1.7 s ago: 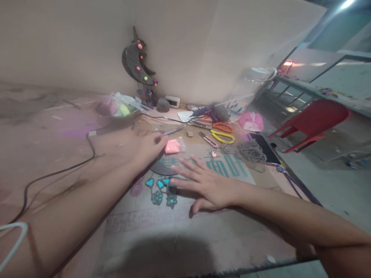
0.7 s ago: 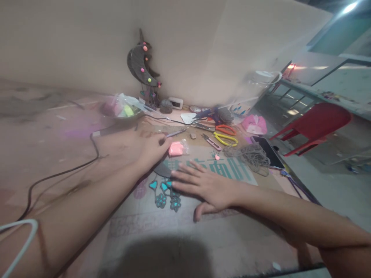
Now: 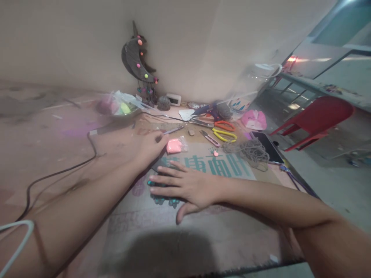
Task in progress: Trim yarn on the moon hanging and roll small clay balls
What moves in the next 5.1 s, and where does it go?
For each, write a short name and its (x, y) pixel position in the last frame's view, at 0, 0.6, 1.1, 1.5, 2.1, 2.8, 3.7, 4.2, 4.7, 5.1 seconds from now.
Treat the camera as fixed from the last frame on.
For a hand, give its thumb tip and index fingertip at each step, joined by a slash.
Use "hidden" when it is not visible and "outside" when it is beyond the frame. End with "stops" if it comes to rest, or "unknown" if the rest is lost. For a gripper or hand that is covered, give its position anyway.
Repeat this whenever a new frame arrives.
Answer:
small yellow-green clay ball: hidden hidden hidden (199, 176) (204, 175) (195, 140) stops
small pink clay ball: (216, 153) (216, 153) (216, 153) (216, 153) (216, 153) (216, 153) (204, 174) hidden hidden hidden
right hand: (177, 221)/(155, 188) (171, 220)/(150, 188) (176, 235)/(152, 201) (202, 189)/(189, 155) (203, 179)/(203, 173) (202, 134)/(200, 133) (207, 176)/(203, 173) (183, 196)/(164, 168) (183, 210)/(163, 180) (197, 218)/(176, 185)

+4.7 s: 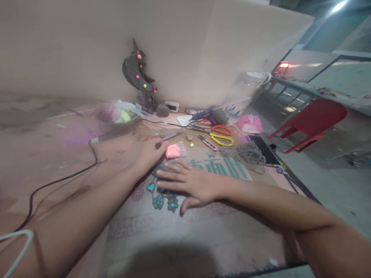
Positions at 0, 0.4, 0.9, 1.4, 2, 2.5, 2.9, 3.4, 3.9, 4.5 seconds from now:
small pink clay ball: hidden hidden hidden hidden hidden hidden (196, 176) (203, 179) (201, 175) hidden
right hand: (182, 215)/(162, 185) (195, 222)/(174, 189) (196, 220)/(176, 187) (196, 221)/(175, 189) (192, 230)/(168, 197) (193, 225)/(171, 192) (193, 197)/(178, 163) (203, 184)/(200, 177) (202, 180)/(198, 174) (183, 196)/(166, 170)

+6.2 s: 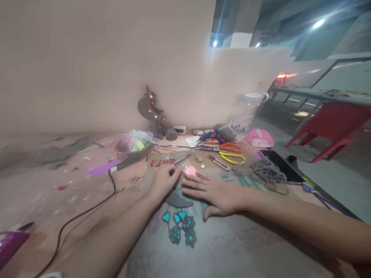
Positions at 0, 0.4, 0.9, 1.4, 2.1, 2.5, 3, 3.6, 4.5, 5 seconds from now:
small pink clay ball: hidden hidden (206, 187) (205, 181) (206, 187) (206, 188) (210, 190) (216, 192) stops
left hand: (180, 168)/(176, 178) (181, 168)/(176, 178) (181, 169)/(176, 179) (181, 169)/(176, 179) (206, 191)/(202, 182) (206, 194)/(205, 188) (197, 183)/(192, 175) (184, 170)/(183, 169) (177, 164)/(177, 164) (176, 165)/(177, 164)
right hand: (204, 230)/(182, 196) (196, 240)/(176, 205) (216, 195)/(209, 186) (206, 183)/(201, 182) (207, 187)/(204, 186) (207, 188)/(207, 182) (214, 198)/(214, 202) (220, 196)/(202, 179) (212, 211)/(194, 185) (207, 206)/(191, 179)

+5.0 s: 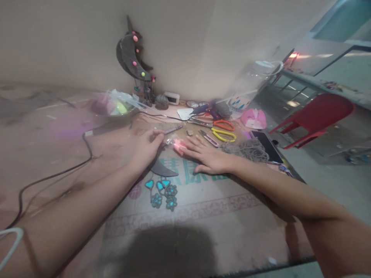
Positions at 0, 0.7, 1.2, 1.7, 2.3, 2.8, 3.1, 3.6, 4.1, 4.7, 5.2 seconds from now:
small yellow-green clay ball: (192, 140) (192, 140) (192, 140) (192, 140) (192, 140) (194, 142) (201, 167) hidden hidden hidden hidden
small pink clay ball: (203, 165) (203, 165) (210, 170) (211, 162) (203, 140) stops
right hand: (192, 177)/(179, 151) (216, 181)/(207, 167) (210, 173)/(208, 172) (209, 162)/(207, 160) (201, 139)/(200, 135) (194, 145)/(194, 143) (201, 174)/(201, 168) (202, 169)/(186, 141) (188, 188)/(170, 158) (197, 191)/(179, 163) (191, 186)/(176, 159)

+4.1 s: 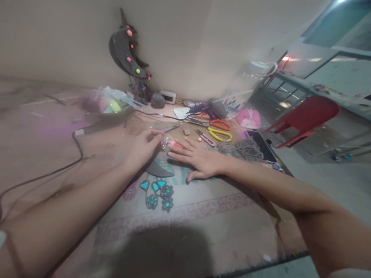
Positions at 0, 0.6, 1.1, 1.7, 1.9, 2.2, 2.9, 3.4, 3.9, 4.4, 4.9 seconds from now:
small yellow-green clay ball: hidden hidden hidden (194, 177) (194, 177) (196, 172) (194, 140) stops
clear bag of pink clay: (173, 144) (173, 144) (173, 144) (173, 144) (173, 144) (173, 144) (173, 144) (173, 144) (187, 147) (182, 152) (180, 154)
left hand: (163, 136)/(163, 135) (160, 135)/(162, 134) (162, 135)/(163, 135) (162, 136)/(163, 135) (163, 136)/(163, 136) (163, 136)/(163, 136) (164, 137)/(164, 138) (165, 148)/(171, 140) (174, 146)/(180, 143) (183, 157)/(183, 154) (178, 162)/(181, 157)
right hand: (185, 188)/(167, 158) (193, 191)/(176, 163) (188, 186)/(172, 159) (202, 174)/(197, 161) (195, 187)/(192, 171) (195, 177)/(195, 172) (203, 130)/(199, 128) (197, 144)/(193, 144) (187, 167)/(184, 134) (193, 152)/(192, 135) (193, 155)/(189, 149)

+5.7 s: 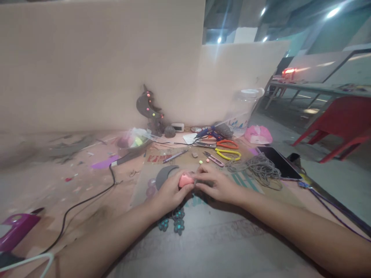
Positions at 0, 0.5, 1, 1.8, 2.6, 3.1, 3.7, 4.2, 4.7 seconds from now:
clear bag of pink clay: (186, 181) (185, 181) (186, 184) (187, 186) (188, 196) (186, 184) (195, 184) (195, 192) (195, 193)
left hand: (193, 184)/(195, 178) (193, 184)/(194, 177) (196, 190)/(198, 180) (196, 190)/(197, 181) (202, 200)/(200, 198) (196, 186)/(195, 182) (188, 172)/(186, 180) (191, 182)/(192, 184) (191, 185)/(190, 190)
right hand: (197, 184)/(188, 181) (198, 182)/(190, 176) (196, 187)/(187, 187) (198, 186)/(194, 187) (196, 194)/(188, 194) (196, 178)/(198, 180) (195, 186)/(193, 173) (193, 194)/(193, 179) (200, 180)/(199, 182)

